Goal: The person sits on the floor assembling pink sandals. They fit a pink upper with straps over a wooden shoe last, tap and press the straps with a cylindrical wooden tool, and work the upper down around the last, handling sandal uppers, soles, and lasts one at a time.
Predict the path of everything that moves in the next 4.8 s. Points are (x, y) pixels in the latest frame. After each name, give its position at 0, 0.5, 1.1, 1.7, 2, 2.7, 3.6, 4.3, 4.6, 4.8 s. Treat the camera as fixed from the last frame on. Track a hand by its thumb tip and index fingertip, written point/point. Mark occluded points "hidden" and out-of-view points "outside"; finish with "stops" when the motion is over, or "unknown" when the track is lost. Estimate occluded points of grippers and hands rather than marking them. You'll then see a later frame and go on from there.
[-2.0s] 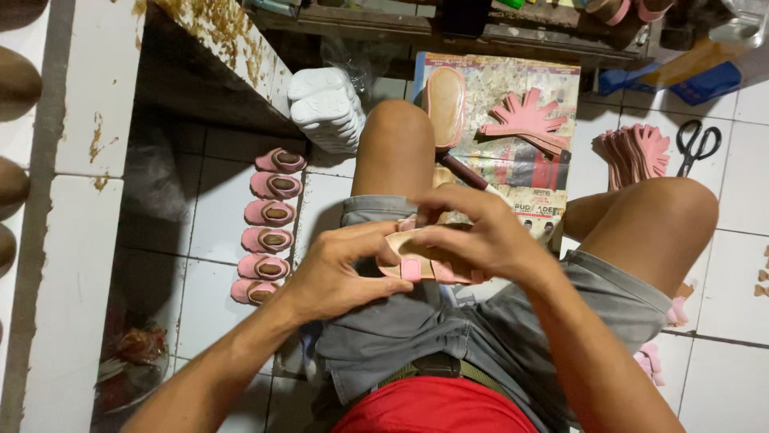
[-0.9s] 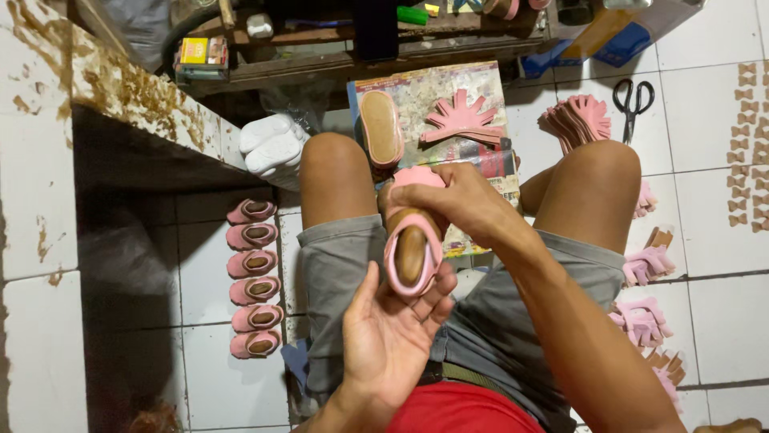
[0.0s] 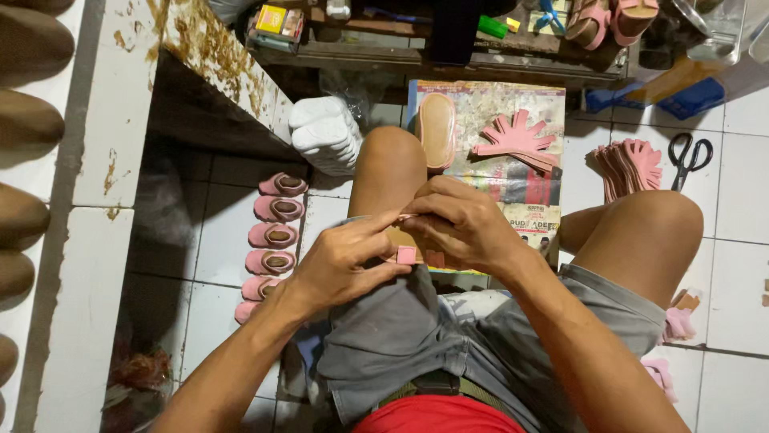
pink strapped sandal on a wooden last: (411, 244) (407, 251) (418, 217) (448, 206) (439, 214) (408, 185) (387, 191) (398, 187) (397, 194) (403, 193)
dark red cylindrical tool: (478, 204) (478, 204) (478, 204) (478, 204) (478, 204) (478, 204) (459, 190) (422, 223) (452, 215) (409, 227)
left hand: (403, 271)/(384, 256) (403, 275)/(388, 259) (406, 257)/(378, 227) (434, 247)/(423, 187) (426, 245)/(420, 190) (396, 162)/(411, 142) (369, 181)/(389, 144) (397, 161)/(398, 141) (399, 163)/(402, 146) (401, 163)/(405, 146)
right hand: (411, 226)/(410, 212) (429, 266)/(411, 249) (476, 196)/(486, 153) (461, 234)/(445, 196) (448, 241)/(455, 193) (434, 159)/(416, 139) (447, 175)/(461, 147) (433, 241)/(427, 211) (461, 236)/(453, 208) (439, 245)/(430, 220)

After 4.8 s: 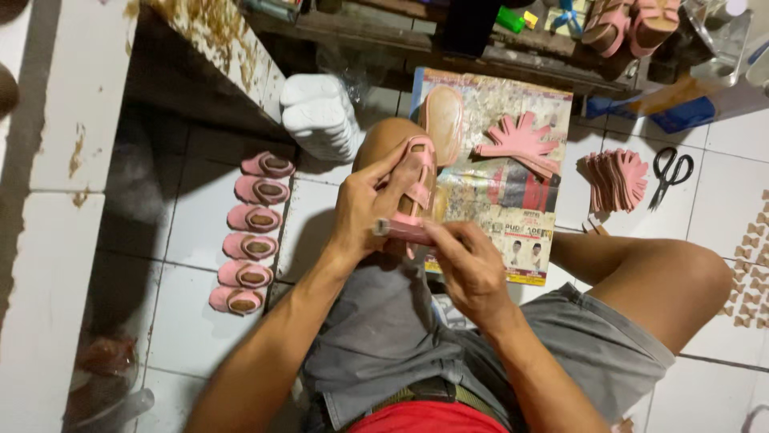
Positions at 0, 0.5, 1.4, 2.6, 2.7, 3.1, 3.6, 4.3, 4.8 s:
pink strapped sandal on a wooden last: (410, 195) (406, 200) (409, 206) (403, 203) (404, 201) (403, 209) (410, 215) stops
dark red cylindrical tool: (417, 233) (455, 233) (478, 207) (434, 241) (461, 229) (459, 223) (428, 212) (450, 213) (479, 206)
left hand: (413, 163)/(415, 143) (417, 169)/(416, 143) (402, 170)/(414, 154) (387, 162)/(409, 173) (387, 163)/(410, 175) (390, 171)/(413, 178) (403, 171)/(420, 173) (429, 239)/(444, 169) (426, 237)/(438, 177)
right hand: (442, 251)/(438, 226) (459, 244)/(456, 218) (485, 227)/(486, 196) (447, 246)/(442, 221) (460, 244)/(453, 219) (462, 236)/(462, 208) (442, 230)/(444, 205) (470, 227)/(470, 200) (481, 224)/(479, 197)

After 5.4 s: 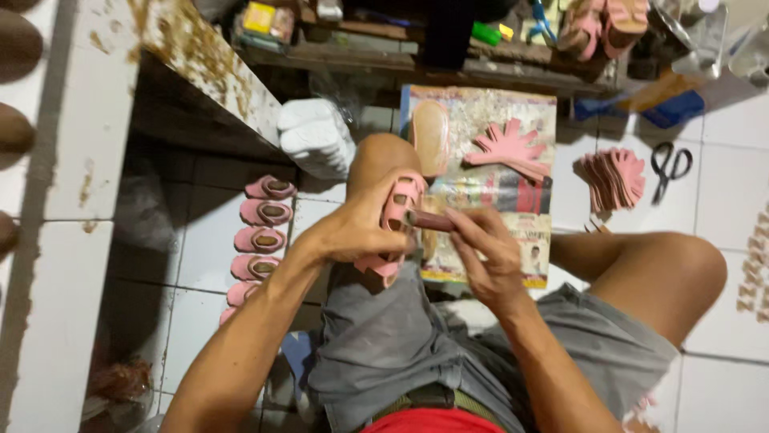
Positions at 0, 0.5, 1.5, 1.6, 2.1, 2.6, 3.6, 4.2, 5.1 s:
pink strapped sandal on a wooden last: (398, 221) (389, 225) (407, 191) (395, 187) (402, 193) (382, 193) (412, 221) (400, 204) (477, 293)
dark red cylindrical tool: (440, 224) (442, 217) (420, 208) (447, 200) (422, 218) (408, 209) (457, 213) (447, 229) (469, 198)
left hand: (413, 246)/(422, 189) (397, 241)/(413, 195) (414, 235)/(422, 157) (413, 228)/(422, 152) (410, 236)/(419, 158) (398, 235)/(402, 160) (422, 248)/(436, 182) (413, 234)/(416, 166) (494, 331)/(508, 249)
right hand: (453, 231)/(449, 204) (445, 226)/(442, 203) (445, 222)/(442, 199) (459, 211)/(454, 185) (450, 219)/(446, 193) (421, 219)/(415, 195) (465, 229)/(466, 200) (459, 235)/(464, 211) (478, 243)/(475, 220)

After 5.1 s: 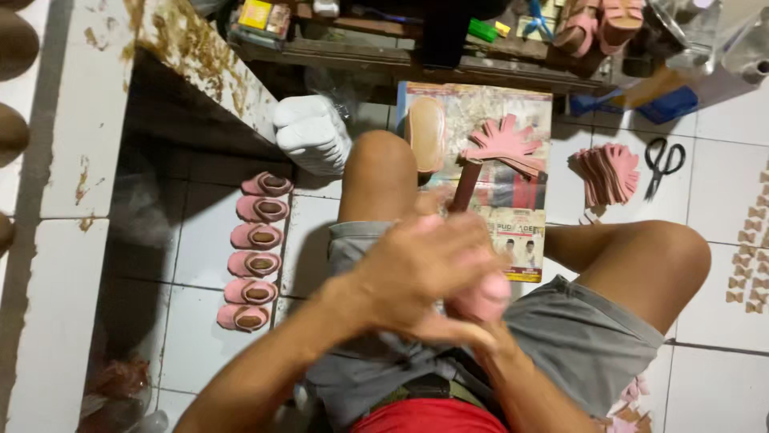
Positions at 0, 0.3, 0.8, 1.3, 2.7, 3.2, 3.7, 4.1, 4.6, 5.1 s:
pink strapped sandal on a wooden last: (471, 286) (435, 252) (413, 232) (408, 234) (379, 196) (383, 198) (375, 205) (381, 211) (385, 217) (386, 222)
dark red cylindrical tool: (464, 192) (459, 188) (448, 275) (478, 258) (443, 234) (390, 241) (420, 235) (424, 227) (423, 227) (404, 199)
left hand: (487, 322)/(500, 241) (426, 213)/(426, 182) (415, 200)/(398, 184) (411, 197)/(394, 178) (375, 169)/(358, 143) (376, 174)/(361, 150) (365, 175)/(364, 150) (382, 185)/(371, 155) stops
right hand: (473, 237)/(470, 214) (477, 222)/(483, 195) (464, 275)/(463, 254) (480, 273)/(477, 247) (448, 242)/(441, 216) (426, 253)/(418, 231) (431, 245)/(422, 223) (440, 233)/(429, 207) (435, 237)/(429, 213) (433, 222)/(427, 195)

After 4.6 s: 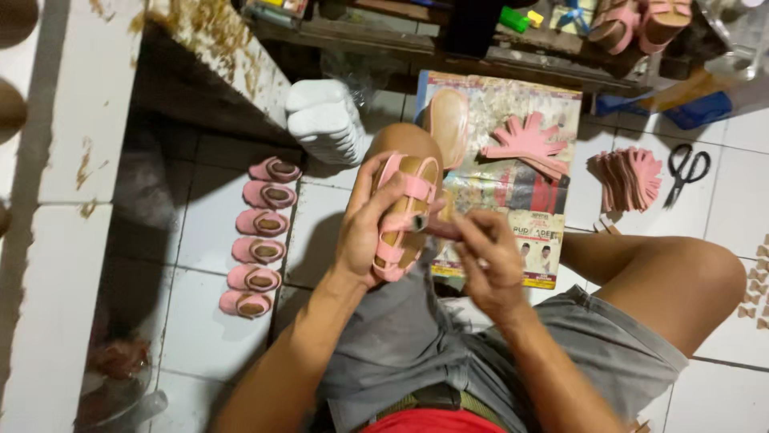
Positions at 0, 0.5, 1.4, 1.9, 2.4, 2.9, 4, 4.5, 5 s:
pink strapped sandal on a wooden last: (404, 216) (405, 222) (405, 223) (406, 225) (394, 229) (435, 254) (410, 238) (395, 249) (325, 266)
dark red cylindrical tool: (442, 229) (424, 198) (466, 206) (453, 194) (410, 190) (535, 221) (528, 216) (494, 202) (481, 202)
left hand: (397, 181)/(397, 155) (401, 186)/(395, 155) (399, 191)/(394, 165) (404, 192)/(397, 163) (384, 180)/(394, 158) (426, 187)/(455, 178) (362, 205)/(442, 193) (362, 229)/(416, 211) (279, 259)/(313, 242)
right hand: (454, 239)/(450, 214) (453, 223)/(451, 196) (470, 214)/(469, 186) (461, 217)/(461, 186) (436, 214)/(436, 187) (495, 249)/(479, 245) (504, 232)/(505, 210) (483, 202)/(503, 179) (464, 204)/(488, 176)

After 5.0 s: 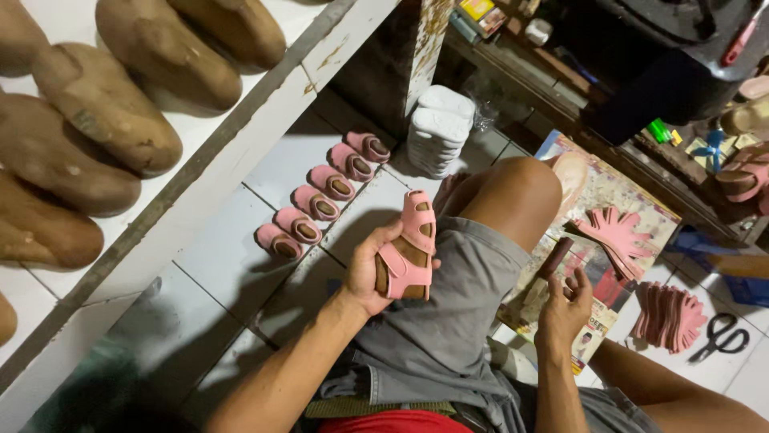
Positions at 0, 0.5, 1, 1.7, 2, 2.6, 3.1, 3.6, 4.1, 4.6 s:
pink strapped sandal on a wooden last: (408, 249) (370, 161) (385, 138) (408, 140) (421, 142) (421, 142) (421, 142) (421, 142) (421, 142) hidden
bare wooden shoe last: hidden hidden hidden (523, 259) (610, 308) (685, 321) (706, 308) (729, 361) (715, 344) (638, 259)
tan insole with pink edge: (570, 178) (570, 178) (570, 178) (570, 178) (569, 183) (558, 168) (586, 246) (622, 281) (616, 276) hidden
left hand: (394, 221)/(422, 223) (358, 136)/(364, 134) (386, 96)/(372, 103) (461, 114)/(457, 103) (625, 186)/(616, 130) (612, 183)/(598, 178) (638, 353)/(603, 264) (679, 420)/(681, 272) (653, 401)/(660, 271) (600, 282)/(575, 221)
right hand: (554, 262)/(584, 250) (591, 286)/(611, 275) (571, 292)/(585, 288) (507, 276)/(515, 274) (616, 333)/(574, 305) (630, 337)/(627, 302) (604, 335)/(671, 317) (594, 382)/(661, 378) (604, 377)/(667, 368) (603, 311)/(605, 282)

